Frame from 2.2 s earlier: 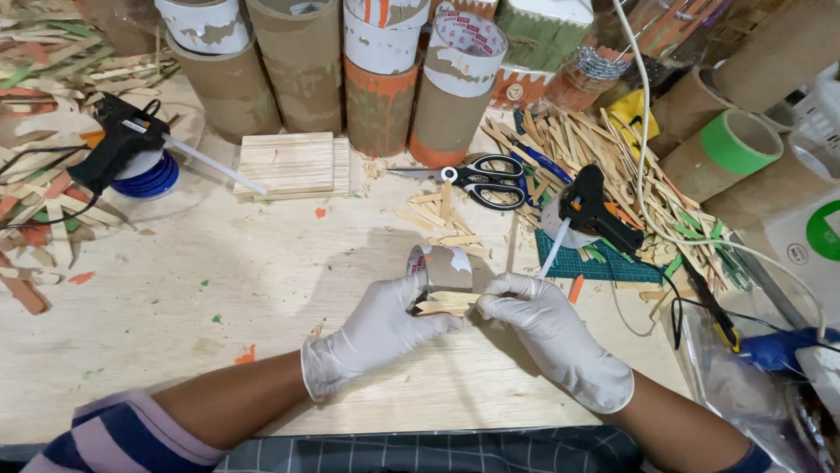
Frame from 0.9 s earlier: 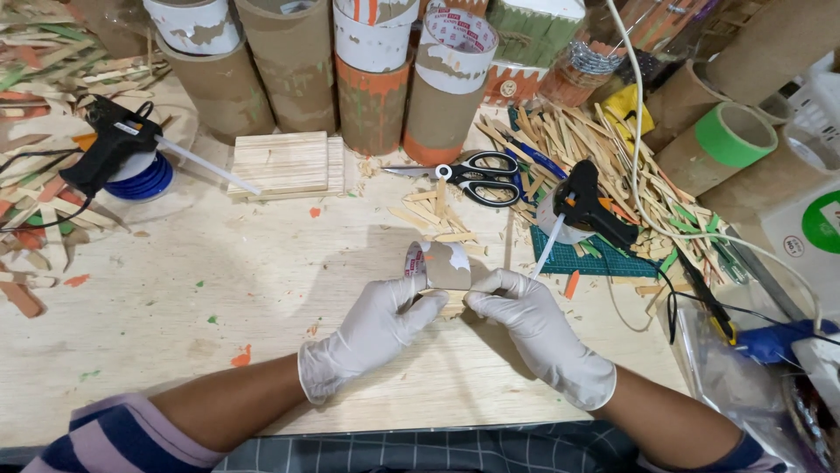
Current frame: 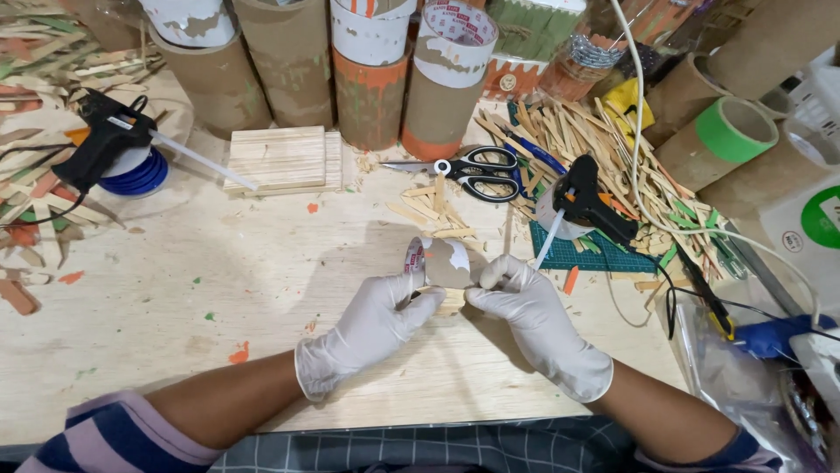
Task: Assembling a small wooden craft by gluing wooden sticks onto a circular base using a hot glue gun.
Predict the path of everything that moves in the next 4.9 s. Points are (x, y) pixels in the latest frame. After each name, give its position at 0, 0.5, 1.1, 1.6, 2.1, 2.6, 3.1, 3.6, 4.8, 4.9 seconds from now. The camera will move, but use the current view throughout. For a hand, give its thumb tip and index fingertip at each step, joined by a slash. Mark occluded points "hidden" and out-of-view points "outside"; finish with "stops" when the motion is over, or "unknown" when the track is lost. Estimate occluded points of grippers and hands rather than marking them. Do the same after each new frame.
cardboard ring clad with wooden sticks: (438, 272) (441, 273) (444, 272) (439, 270) (446, 270) (445, 268) (439, 264) (433, 261) (436, 307) (435, 306)
left hand: (448, 288)/(456, 296) (449, 294)/(460, 292) (440, 305)/(439, 284) (435, 295)/(434, 272) (433, 290)/(439, 273) (438, 299)/(444, 282) (435, 289)/(439, 277) (428, 290)/(436, 274) (445, 312)/(449, 300) (448, 310)/(452, 297)
right hand: (463, 292)/(484, 288) (452, 294)/(481, 293) (460, 291)/(484, 290) (469, 285)/(485, 287) (461, 295)/(490, 291) (465, 289)/(492, 288) (448, 303)/(476, 291) (561, 240)/(591, 257) (457, 319)/(461, 297) (457, 316)/(461, 297)

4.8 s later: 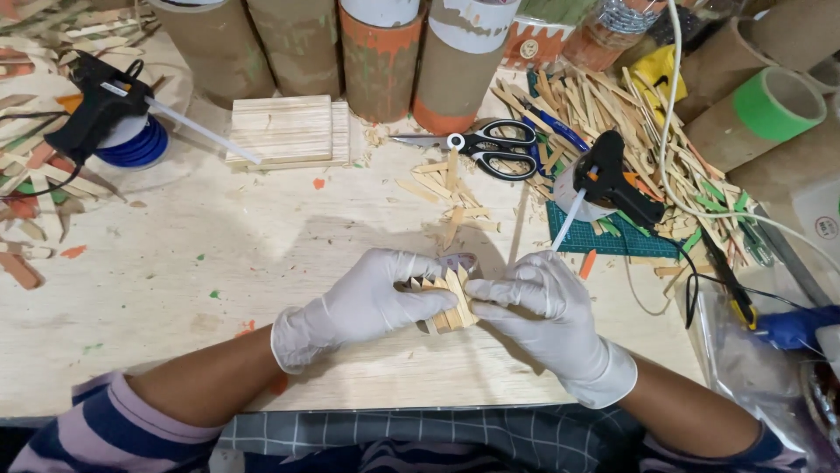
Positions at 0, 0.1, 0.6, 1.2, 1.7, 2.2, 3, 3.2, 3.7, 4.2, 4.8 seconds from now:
cardboard ring clad with wooden sticks: (446, 292) (445, 291) (446, 285) (358, 190) (356, 199) (367, 195) (357, 192) stops
black hot glue gun with orange trigger: (612, 180) (612, 180) (612, 180) (612, 180) (612, 180) (612, 180) (606, 179) (606, 177) (607, 170) (607, 166) (551, 230)
short pointed wooden stick: hidden hidden hidden hidden hidden hidden (448, 230) (448, 230) (457, 227) (471, 219) (466, 221)
left hand: (457, 299)/(461, 286) (460, 297)/(464, 283) (451, 286)/(456, 273) (381, 220)/(374, 206) (347, 232)/(351, 206) (352, 238)/(348, 201) (379, 215)/(382, 204) (437, 257)/(414, 253) (435, 227)/(414, 229) (448, 233)/(447, 224) (453, 251)/(451, 205)
right hand: (469, 307)/(474, 284) (469, 303)/(473, 284) (474, 292)/(478, 281) (496, 272)/(495, 270) (492, 275)/(492, 277) (483, 280)/(487, 283) (598, 222)/(655, 165) (599, 222)/(653, 181) (620, 206)/(632, 156) (603, 198)/(602, 177) (554, 255)/(559, 271)

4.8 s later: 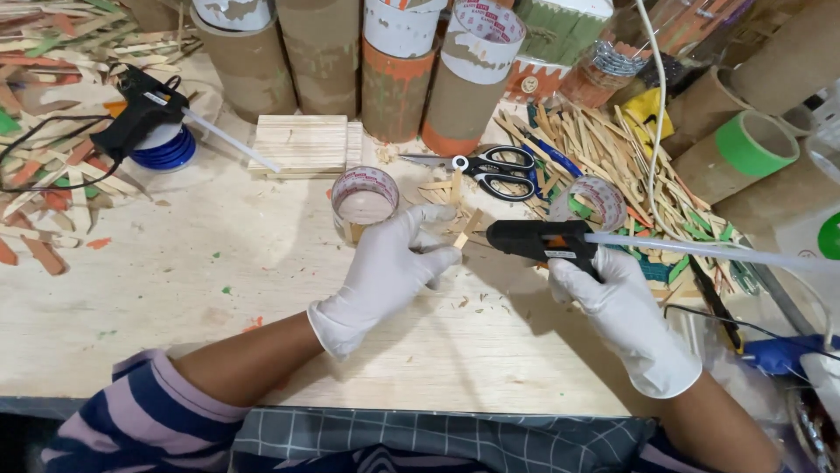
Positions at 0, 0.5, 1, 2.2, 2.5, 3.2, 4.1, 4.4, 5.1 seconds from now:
black hot glue gun with orange trigger: (545, 244) (540, 248) (544, 246) (542, 251) (541, 250) (520, 257) (600, 198) (608, 200) (608, 200)
short pointed wooden stick: (467, 230) (472, 240) (473, 242) (471, 247) (471, 244) (461, 237) (446, 206) (495, 267) (491, 306)
left hand: (454, 257)/(454, 216) (457, 264)/(458, 221) (460, 266)/(460, 218) (461, 269)/(459, 215) (459, 268)/(457, 214) (451, 260)/(444, 206) (432, 219)/(437, 182) (474, 288)/(480, 244) (462, 306)/(484, 262)
right hand: (547, 269)/(552, 283) (545, 267)/(548, 280) (544, 269)/(549, 289) (536, 268)/(539, 287) (531, 267)/(537, 277) (523, 275)/(527, 249) (594, 217)/(636, 186) (531, 268)/(540, 229) (518, 300)/(515, 270)

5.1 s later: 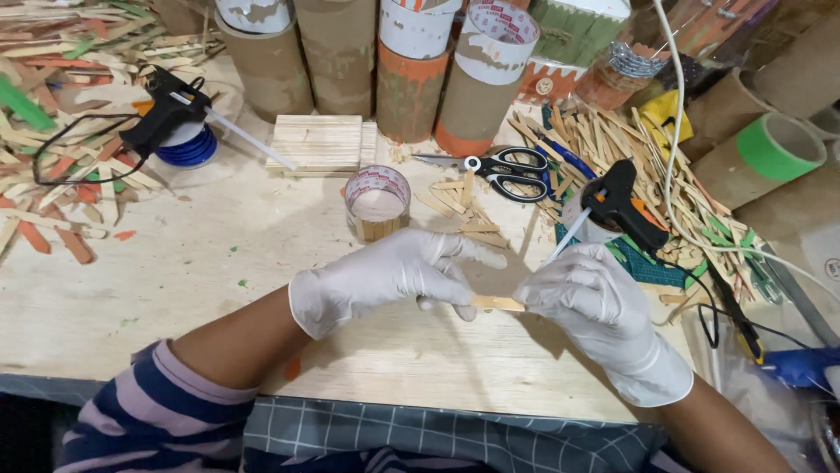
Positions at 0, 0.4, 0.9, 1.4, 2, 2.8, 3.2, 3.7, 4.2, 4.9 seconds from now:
cardboard ring clad with wooden sticks: (378, 204) (378, 204) (378, 204) (382, 201) (477, 243) (485, 251) (481, 251) (480, 253) (482, 255) (485, 265)
short pointed wooden stick: (497, 304) (491, 288) (525, 274) (551, 236) (497, 271) (489, 273) (488, 277) (485, 279) (484, 281) (480, 287)
left hand: (468, 302)/(492, 260) (463, 299)/(487, 258) (452, 240)/(450, 208) (396, 239)/(389, 221) (488, 301)/(487, 272) (500, 284)/(495, 279) (495, 293)/(483, 283) (497, 294)/(487, 281) stops
right hand: (525, 299)/(522, 269) (524, 300)/(517, 276) (552, 282)/(552, 272) (562, 250)/(573, 243) (514, 292)/(512, 288) (505, 293)/(504, 289) (503, 292)/(503, 294) (501, 297)/(505, 297) (496, 303)/(502, 303) (489, 313)/(496, 314)

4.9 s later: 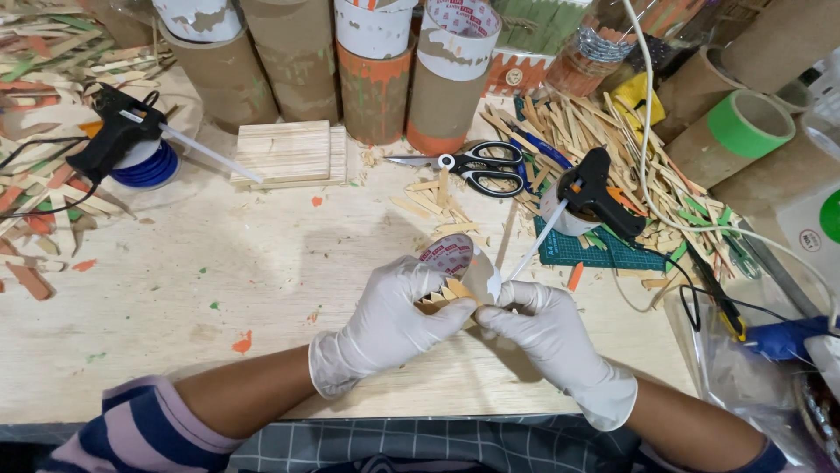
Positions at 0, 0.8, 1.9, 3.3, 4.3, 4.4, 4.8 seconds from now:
cardboard ring clad with wooden sticks: (457, 275) (464, 272) (443, 265) (455, 297) (435, 276) (434, 277) (363, 200)
short pointed wooden stick: (461, 290) (466, 293) (467, 288) (473, 315) (451, 286) (450, 285) (387, 211)
left hand: (475, 302)/(470, 289) (468, 302)/(474, 295) (481, 307)/(453, 300) (472, 327)/(423, 325) (456, 297)/(455, 299) (452, 295)/(449, 300) (382, 229)/(359, 223)
right hand: (472, 315)/(480, 316) (484, 308)/(485, 322) (494, 303)/(503, 301) (526, 302)/(507, 290) (469, 331)/(496, 352) (468, 332)/(487, 348) (454, 338)/(469, 339)

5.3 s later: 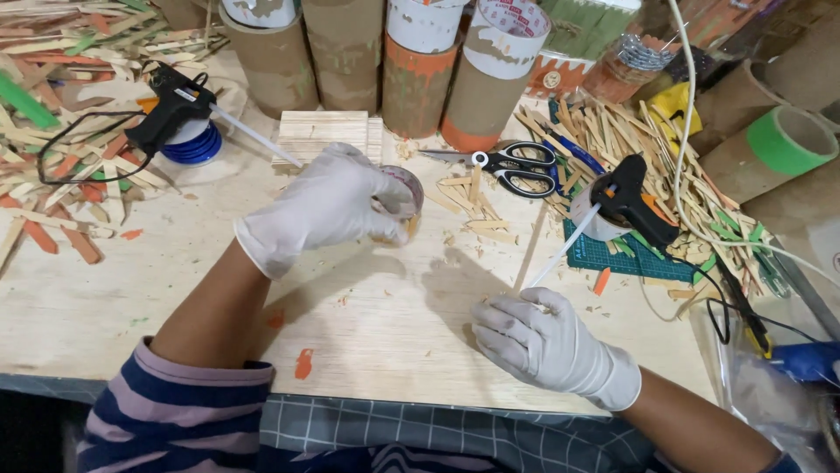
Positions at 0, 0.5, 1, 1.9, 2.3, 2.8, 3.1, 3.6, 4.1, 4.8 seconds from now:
short pointed wooden stick: hidden hidden hidden hidden (486, 302) (486, 294) (493, 302) (483, 300) (483, 271) (480, 249)
left hand: (403, 238)/(404, 209) (394, 176)/(403, 171) (417, 177)/(421, 179) (442, 187)/(451, 195) (461, 295)/(457, 310) (471, 296)/(472, 282) (474, 295)/(473, 289) (479, 306)/(485, 280) (462, 277)/(466, 273) (454, 259)/(455, 251)
right hand: (481, 340)/(480, 331) (460, 354)/(455, 337) (461, 357)/(455, 339) (461, 345)/(464, 332) (490, 306)/(511, 323) (512, 298)/(520, 319) (515, 305)/(512, 319) (504, 299)/(510, 324) (545, 275)/(547, 266) (620, 233)/(653, 180)

